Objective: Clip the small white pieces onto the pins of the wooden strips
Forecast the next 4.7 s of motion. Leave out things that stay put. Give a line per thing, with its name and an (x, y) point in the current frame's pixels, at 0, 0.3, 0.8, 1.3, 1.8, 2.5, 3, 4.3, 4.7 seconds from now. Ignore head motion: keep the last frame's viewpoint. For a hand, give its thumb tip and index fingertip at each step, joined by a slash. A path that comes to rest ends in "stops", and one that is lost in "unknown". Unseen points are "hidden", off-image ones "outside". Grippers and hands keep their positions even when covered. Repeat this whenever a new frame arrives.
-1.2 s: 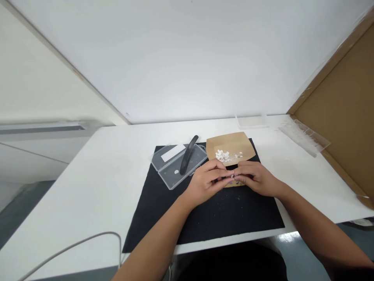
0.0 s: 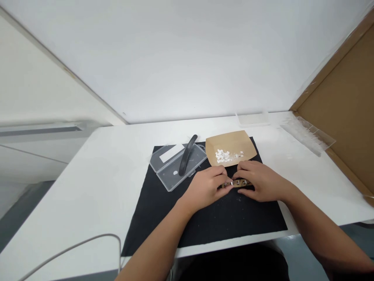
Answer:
metal pin with white piece: (245, 182) (245, 182) (245, 182) (245, 182) (245, 182) (243, 181) (244, 178) (235, 186) (235, 183)
right hand: (241, 190)/(235, 183) (241, 190)/(236, 183) (241, 190)/(235, 183) (239, 188)/(236, 185) (244, 186)/(245, 182) (243, 180)/(244, 182) (241, 183)/(244, 182) (233, 193)/(235, 191) (235, 186)/(237, 187)

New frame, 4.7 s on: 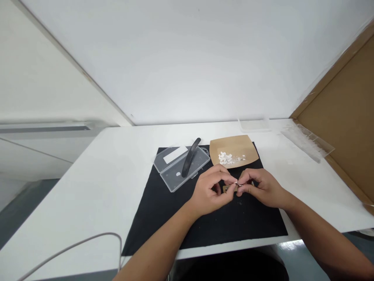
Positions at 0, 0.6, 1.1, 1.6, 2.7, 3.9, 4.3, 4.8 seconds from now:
left hand: (234, 186)/(237, 182) (234, 188)/(235, 186) (234, 190)/(230, 193) (234, 187)/(232, 189) (231, 185)/(229, 190) (234, 185)/(230, 190) (236, 185)/(233, 187) (234, 185)/(234, 186)

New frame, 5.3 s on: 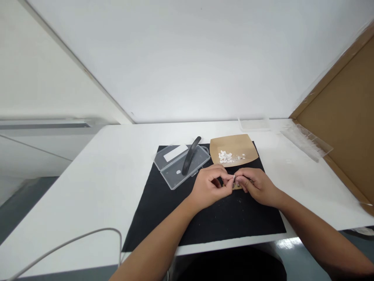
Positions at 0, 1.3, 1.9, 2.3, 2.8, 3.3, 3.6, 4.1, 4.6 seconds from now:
left hand: (233, 181)/(233, 183) (231, 185)/(226, 190) (232, 182)/(234, 182) (234, 182)/(237, 181) (233, 182)/(235, 183) (231, 183)/(233, 185) (231, 181)/(232, 182) (232, 179)/(235, 177) (231, 177)/(234, 177)
right hand: (236, 177)/(238, 187) (234, 181)/(240, 192) (238, 177)/(242, 189) (239, 178)/(244, 192) (237, 180)/(244, 194) (236, 182)/(239, 193) (236, 186)/(236, 188) (237, 180)/(236, 182) (235, 180)/(236, 183)

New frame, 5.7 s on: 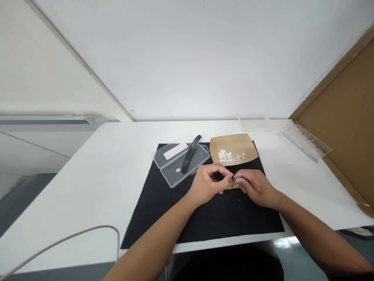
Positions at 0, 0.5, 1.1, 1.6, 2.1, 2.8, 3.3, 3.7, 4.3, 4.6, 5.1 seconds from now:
metal pin with white piece: (234, 179) (235, 178) (236, 177) (235, 175) (234, 175) (233, 172) (233, 173) (233, 172) (241, 166) (244, 162) (243, 171)
left hand: (233, 179)/(231, 179) (234, 180)/(234, 178) (237, 176)/(234, 179) (234, 172)/(232, 176) (230, 174)/(231, 175) (229, 174)/(232, 177) (229, 174)/(231, 176) (229, 174)/(227, 175) (220, 160)/(223, 161) (220, 157)/(222, 157) (224, 166)/(224, 162)
right hand: (235, 179)/(240, 190) (236, 179)/(239, 188) (236, 180)/(235, 182) (236, 178)/(234, 180) (236, 177)/(232, 175) (236, 174)/(230, 172) (236, 171)/(232, 172) (235, 173)/(232, 173) (241, 166)/(242, 166) (245, 161)/(247, 162) (241, 172)/(245, 173)

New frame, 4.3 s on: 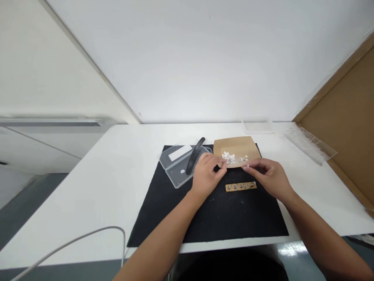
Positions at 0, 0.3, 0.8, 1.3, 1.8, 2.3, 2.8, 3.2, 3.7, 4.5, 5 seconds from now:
metal pin with white piece: (244, 168) (247, 164) (246, 173) (246, 183) (247, 184) (248, 184) (248, 185) (247, 185) (247, 185) hidden hidden
metal pin with white piece: (253, 185) (253, 185) (253, 185) (253, 185) (253, 185) (253, 185) (253, 185) (254, 183) (252, 177) (244, 184) (246, 189)
left hand: (224, 161)/(226, 162) (223, 159)/(225, 159) (228, 167)/(227, 163) (240, 198)/(238, 182) (237, 191)/(235, 184) (237, 191)/(235, 184) (237, 191)/(235, 184) (237, 192)/(234, 184) (236, 191)/(234, 184) (242, 189)/(248, 185) (244, 189)/(248, 188)
right hand: (245, 168)/(246, 168) (248, 163)/(250, 164) (244, 173)/(248, 175) (246, 185)/(248, 185) (248, 186)/(250, 185) (250, 185)/(250, 185) (250, 185)/(250, 185) (253, 187)/(254, 182) (252, 178)/(253, 178) (242, 186)/(244, 188) (243, 194)/(247, 194)

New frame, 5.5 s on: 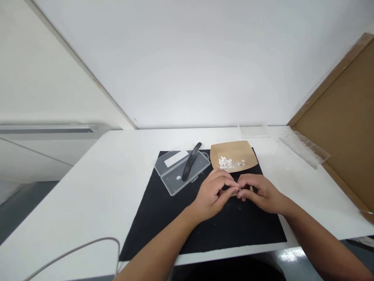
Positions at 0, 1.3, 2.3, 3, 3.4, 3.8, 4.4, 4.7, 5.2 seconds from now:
metal pin with white piece: (240, 189) (237, 184) (238, 184) (237, 183) (237, 184) (236, 183) stops
right hand: (237, 193)/(240, 198) (239, 184)/(245, 198) (240, 184)/(245, 200) (236, 188)/(239, 198) stops

